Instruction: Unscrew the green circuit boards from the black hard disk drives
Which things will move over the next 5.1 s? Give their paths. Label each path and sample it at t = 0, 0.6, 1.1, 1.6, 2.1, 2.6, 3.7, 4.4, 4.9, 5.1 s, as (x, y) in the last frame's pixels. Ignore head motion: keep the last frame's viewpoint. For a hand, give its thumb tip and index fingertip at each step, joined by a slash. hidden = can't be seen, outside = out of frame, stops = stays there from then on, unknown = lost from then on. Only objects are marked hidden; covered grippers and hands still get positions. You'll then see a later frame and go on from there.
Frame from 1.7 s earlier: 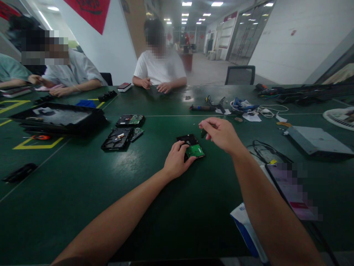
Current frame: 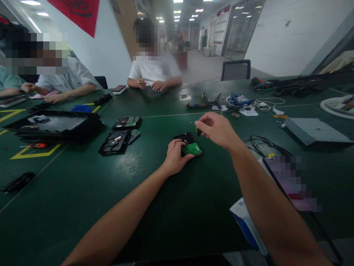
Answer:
right hand: (194, 123)/(199, 125) (197, 120)/(196, 123) (197, 122)/(197, 124) (197, 121)/(197, 123) (198, 122)/(199, 125) (199, 118)/(195, 118) (197, 120)/(199, 121) (198, 120)/(196, 117) (199, 119)/(198, 120) (200, 117)/(196, 119)

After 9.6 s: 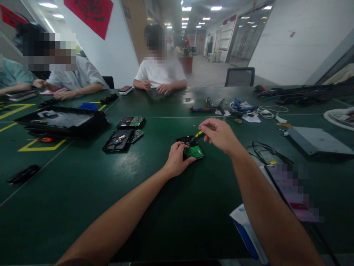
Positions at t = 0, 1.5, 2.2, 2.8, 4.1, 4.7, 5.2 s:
black and yellow screwdriver: (198, 135) (207, 127) (206, 130) (205, 130) (200, 134) stops
right hand: (200, 127)/(200, 128) (207, 115)/(206, 121) (206, 118)/(204, 124) (205, 119)/(204, 124) (199, 122)/(195, 127) (199, 122)/(199, 126) (200, 120)/(199, 127)

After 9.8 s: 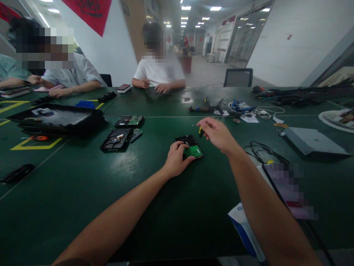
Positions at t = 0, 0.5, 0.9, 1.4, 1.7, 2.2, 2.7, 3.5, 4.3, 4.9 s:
right hand: (200, 122)/(198, 126) (201, 123)/(198, 126) (200, 122)/(199, 126) (200, 126)/(203, 128) (199, 124)/(201, 126) (199, 124)/(199, 129) (199, 125)/(199, 127) (200, 129)/(200, 128) (200, 126)/(199, 125) (199, 124)/(195, 124)

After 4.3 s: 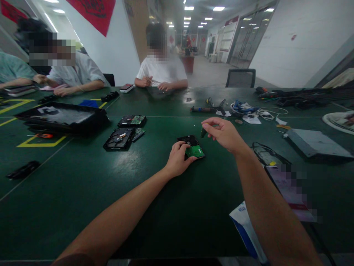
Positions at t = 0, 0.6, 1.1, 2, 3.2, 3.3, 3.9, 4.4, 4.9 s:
black and yellow screwdriver: (203, 133) (202, 132) (203, 136) (203, 134) (206, 126) stops
right hand: (202, 126)/(202, 125) (202, 124)/(198, 124) (199, 127)/(201, 130) (200, 125)/(200, 130) (206, 127)/(202, 118) (205, 126)/(202, 119) (207, 126)/(206, 115) stops

